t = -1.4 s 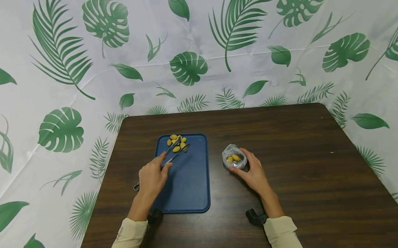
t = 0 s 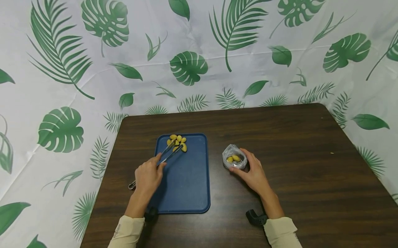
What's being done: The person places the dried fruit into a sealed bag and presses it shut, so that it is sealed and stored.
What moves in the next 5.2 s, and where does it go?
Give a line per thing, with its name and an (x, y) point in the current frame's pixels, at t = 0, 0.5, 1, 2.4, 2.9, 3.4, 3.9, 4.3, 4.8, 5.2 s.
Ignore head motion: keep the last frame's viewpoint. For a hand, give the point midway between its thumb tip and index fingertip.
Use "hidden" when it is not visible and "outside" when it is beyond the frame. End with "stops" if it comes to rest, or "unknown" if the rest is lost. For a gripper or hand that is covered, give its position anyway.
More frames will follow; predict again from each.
metal tongs: (155, 165) (154, 167) (153, 167) (152, 164) (154, 163) (159, 163) (163, 164) (167, 163) (171, 163) (175, 164)
small yellow dried fruit: (175, 148) (176, 149) (176, 150) (175, 140) (178, 140) (183, 141) (188, 143) (192, 143) (198, 143) (201, 146)
left hand: (165, 158) (165, 159) (165, 160) (163, 155) (166, 155) (170, 155) (174, 157) (179, 157) (183, 158) (187, 159)

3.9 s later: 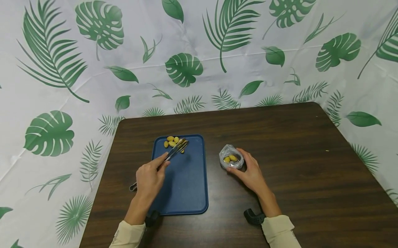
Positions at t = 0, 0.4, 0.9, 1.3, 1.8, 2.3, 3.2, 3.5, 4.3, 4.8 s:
metal tongs: (159, 165) (163, 164) (168, 164) (171, 165) (177, 165) (180, 166) (185, 166) (188, 166) (195, 166) (198, 165)
small yellow dried fruit: (184, 143) (189, 143) (194, 144) (198, 146) (204, 148) (207, 148) (213, 149) (216, 150) (223, 151) (226, 152)
left hand: (171, 158) (175, 158) (180, 158) (183, 159) (189, 160) (193, 161) (199, 161) (201, 161) (207, 162) (211, 162)

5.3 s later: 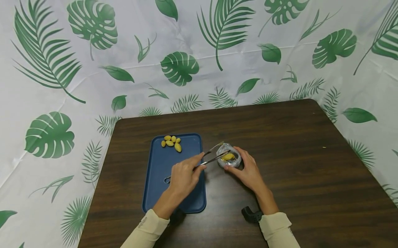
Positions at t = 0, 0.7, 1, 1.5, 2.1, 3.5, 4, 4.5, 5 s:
metal tongs: (195, 164) (187, 164) (183, 165) (180, 164) (176, 164) (170, 163) (168, 163) (165, 163) (163, 163)
left hand: (208, 160) (199, 160) (195, 159) (191, 159) (187, 159) (181, 157) (178, 157) (175, 156) (173, 156)

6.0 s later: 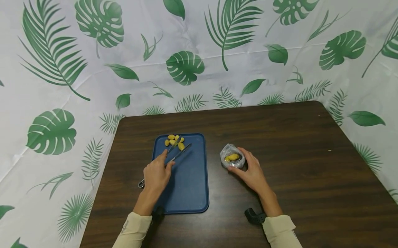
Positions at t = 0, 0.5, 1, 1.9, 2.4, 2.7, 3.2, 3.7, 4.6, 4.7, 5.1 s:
large yellow dried fruit: (181, 146) (181, 146) (181, 146) (183, 142) (182, 140) (182, 139) (181, 138) (185, 138) (191, 141) (192, 141) (195, 142)
left hand: (173, 155) (172, 156) (171, 157) (171, 157) (170, 156) (170, 155) (169, 155) (171, 156) (177, 157) (177, 157) (180, 157)

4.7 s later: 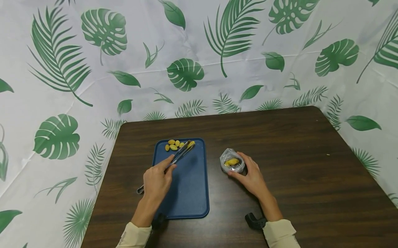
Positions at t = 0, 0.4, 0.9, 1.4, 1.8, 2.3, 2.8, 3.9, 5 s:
metal tongs: (165, 167) (168, 167) (171, 168) (175, 170) (178, 170) (184, 171) (188, 172) (197, 171) (200, 169)
large yellow dried fruit: (192, 144) (195, 145) (197, 147) (202, 149) (205, 150) (212, 153) (216, 154) (225, 156) (232, 160)
left hand: (178, 160) (181, 161) (183, 162) (187, 164) (190, 164) (197, 166) (201, 167) (210, 167) (212, 164)

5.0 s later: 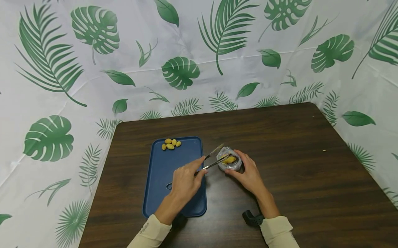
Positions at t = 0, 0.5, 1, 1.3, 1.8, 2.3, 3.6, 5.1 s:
metal tongs: (197, 168) (187, 167) (180, 167) (174, 166) (169, 166) (163, 165) (155, 164) (151, 166)
left hand: (208, 163) (197, 161) (189, 160) (184, 160) (178, 159) (172, 158) (164, 157) (161, 158)

